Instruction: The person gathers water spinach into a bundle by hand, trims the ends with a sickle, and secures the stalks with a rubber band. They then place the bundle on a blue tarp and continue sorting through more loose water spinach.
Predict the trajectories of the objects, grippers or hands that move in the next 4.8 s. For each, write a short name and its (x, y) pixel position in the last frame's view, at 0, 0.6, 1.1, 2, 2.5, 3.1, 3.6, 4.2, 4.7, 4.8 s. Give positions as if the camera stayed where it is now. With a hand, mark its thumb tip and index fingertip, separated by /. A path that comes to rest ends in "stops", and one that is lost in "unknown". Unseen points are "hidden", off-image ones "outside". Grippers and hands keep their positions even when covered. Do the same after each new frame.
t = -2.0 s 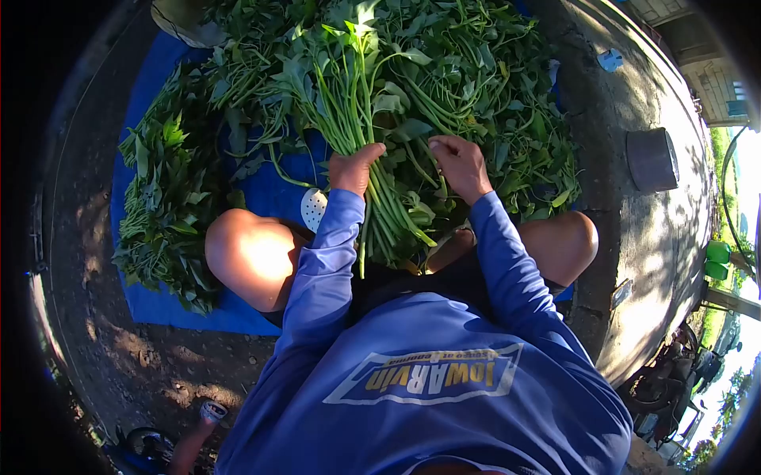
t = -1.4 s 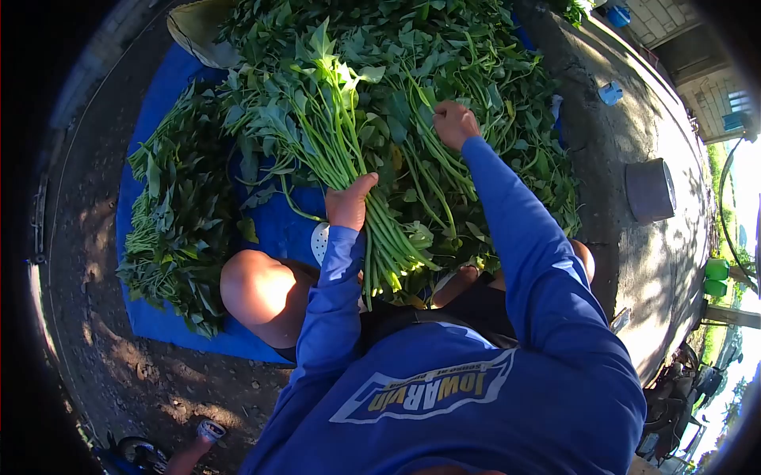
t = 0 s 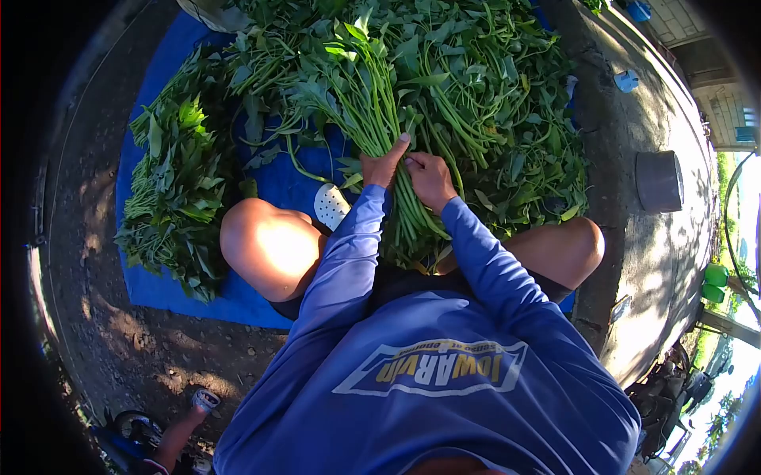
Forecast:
bundle of water spinach: (378, 133) (356, 93) (359, 69) (355, 72) (356, 85) (306, 89) (300, 100) (286, 104) (292, 97) (294, 94)
single water spinach stalk: hidden hidden hidden hidden hidden hidden hidden hidden (431, 91) (442, 70)
left hand: (400, 137)/(392, 135) (377, 121)/(378, 122) (380, 70)/(380, 74) (371, 68)/(375, 75) (374, 89)/(378, 94) (329, 81)/(322, 76) (322, 89)/(316, 86) (301, 84)/(292, 82) (315, 89)/(304, 84) (316, 89)/(307, 84)
right hand: (408, 159)/(408, 155) (476, 137)/(471, 127) (506, 186)/(502, 172) (517, 221)/(517, 205) (419, 208)/(404, 181) (465, 168)/(463, 162) (392, 206)/(395, 176) (430, 212)/(430, 199) (454, 131)/(456, 132) (484, 111)/(488, 112)

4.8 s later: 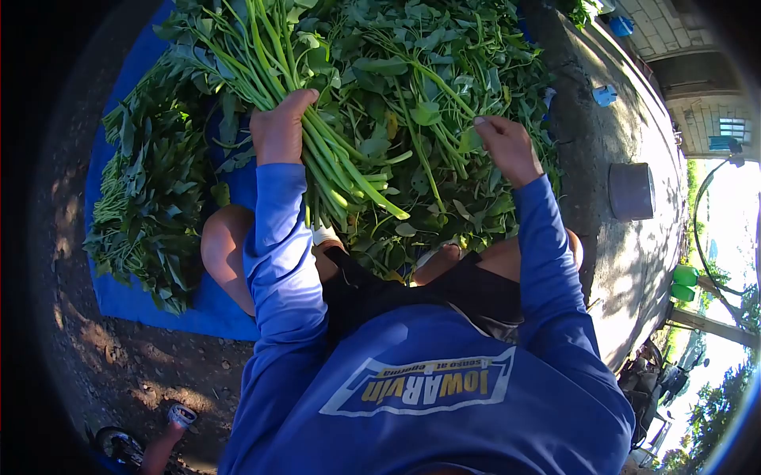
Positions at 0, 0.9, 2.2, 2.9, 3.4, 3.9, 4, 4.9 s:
bundle of water spinach: (285, 95) (327, 95) (340, 78) (346, 84) (330, 105) (342, 110) (344, 112) (436, 87)
single water spinach stalk: (438, 81) (455, 44) outside hidden hidden hidden hidden hidden
left hand: (310, 92)/(299, 86) (359, 114)/(351, 102) (376, 115)/(371, 99) (390, 118)/(372, 91) (367, 111)/(355, 92) (376, 119)/(361, 91) (382, 122)/(368, 91) (479, 123)/(446, 65)
right hand: (477, 126)/(478, 126) (479, 154)/(484, 139) (427, 81)/(434, 72) (381, 97)/(381, 72) (458, 187)/(450, 185) (438, 231)/(432, 234) (436, 232)/(432, 237) (461, 219)/(459, 222)

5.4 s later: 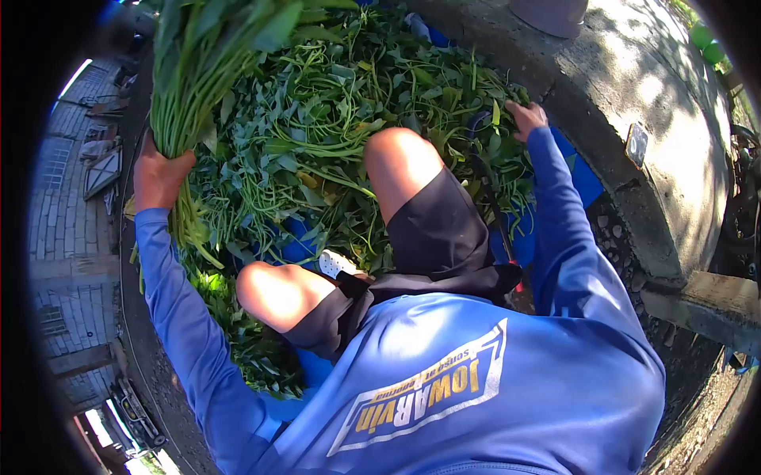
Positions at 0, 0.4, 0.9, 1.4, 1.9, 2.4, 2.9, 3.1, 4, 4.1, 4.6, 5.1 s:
bundle of water spinach: (178, 113) (353, 78) (364, 185) (329, 245) (339, 241) (343, 248) (360, 244) (386, 249) (382, 253) (385, 253) (392, 256) (391, 257)
left hand: (186, 149)/(168, 128) (300, 102)/(303, 69) (322, 214)/(315, 190) (322, 278)/(302, 259) (315, 243)/(309, 238) (326, 266)/(298, 238) (341, 194)/(369, 196) (375, 235)/(381, 234) (381, 226)/(380, 225) (384, 229)/(387, 231) (374, 244)/(402, 232) (382, 240)/(401, 229)
right hand: (502, 108)/(511, 104) (467, 192)/(460, 187) (315, 189)/(333, 178) (353, 256)/(341, 227) (361, 262)/(345, 232) (341, 251)/(331, 236) (350, 233)/(344, 220) (345, 180)/(338, 163) (391, 277)/(390, 231) (392, 279)/(391, 242) (392, 279)/(380, 235) (402, 276)/(385, 224)

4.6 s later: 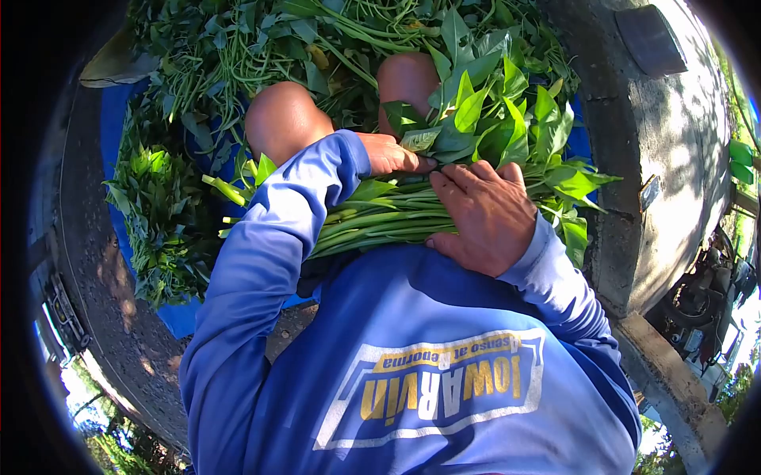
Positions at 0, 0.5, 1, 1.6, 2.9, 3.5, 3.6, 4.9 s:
bundle of water spinach: (428, 199) (429, 202) (425, 202) (426, 196) (410, 186) (396, 183) (398, 182) (392, 189)
left hand: (397, 171)/(434, 168) (416, 172)/(439, 166) (431, 165)/(423, 165) (420, 181)/(435, 177) (373, 149)/(419, 107) (363, 211)/(372, 111) (377, 203)/(373, 114) (368, 168)/(365, 139)
right hand: (439, 238)/(442, 178) (449, 238)/(453, 167) (455, 243)/(448, 183) (445, 238)/(432, 206) (396, 37)/outside (428, 162)/(392, 101) (428, 164)/(389, 106) (413, 179)/(379, 136)

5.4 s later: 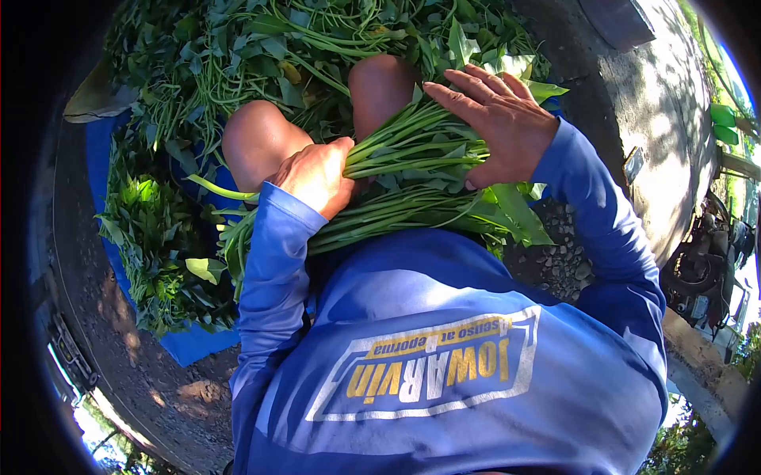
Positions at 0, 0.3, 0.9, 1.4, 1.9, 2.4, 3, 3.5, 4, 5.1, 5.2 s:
bundle of water spinach: (398, 178) (403, 184) (388, 206) (359, 203) (373, 164) (353, 168) (347, 159) (371, 86) hidden (335, 196) (330, 192)
left hand: (356, 173)/(347, 161) (375, 197)/(354, 153) (386, 240)/(367, 194) (283, 257)/(269, 234) (243, 202)/(250, 161) (222, 273)/(183, 236) (280, 157)/(285, 154) (295, 82)/(305, 28) unknown
right hand: (475, 144)/(432, 85) (483, 145)/(453, 112) (365, 138)/(378, 126) (329, 259)/(304, 208) (326, 189)/(304, 154) (324, 198)/(301, 152) (322, 170)/(284, 113) (333, 122)/(300, 13) unknown

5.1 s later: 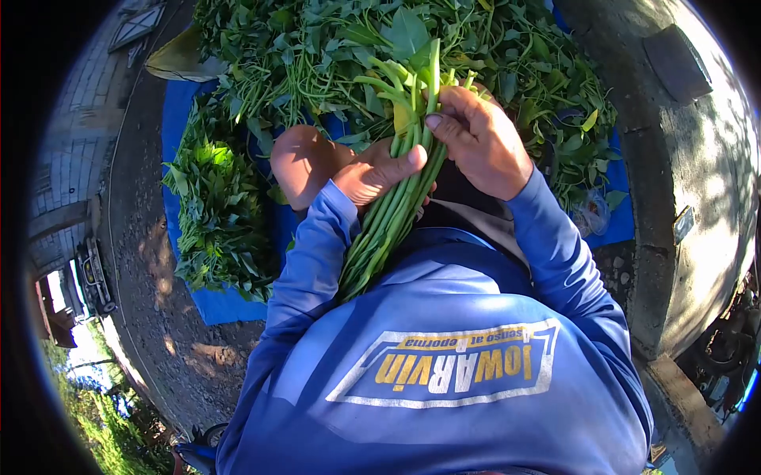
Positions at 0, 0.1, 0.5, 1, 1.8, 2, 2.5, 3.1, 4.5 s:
bundle of water spinach: (398, 190) (395, 186) (436, 173) (483, 152) (446, 125) (434, 127) (422, 131) (430, 129) (409, 125)
left hand: (422, 146)/(435, 154) (434, 171)/(433, 159) (455, 183)/(457, 187) (497, 186)/(494, 159) (478, 98)/(478, 103) (472, 83)/(474, 95) (448, 73)/(457, 97) (466, 116)/(470, 101) (435, 102)/(441, 90)
right hand: (431, 119)/(433, 100) (434, 115)/(443, 88) (464, 110)/(446, 87) (496, 108)/(515, 67) (516, 84)/(505, 93) (524, 91)/(514, 97) (486, 67)/(476, 62) (497, 74)/(498, 81) (468, 45)/(472, 24)

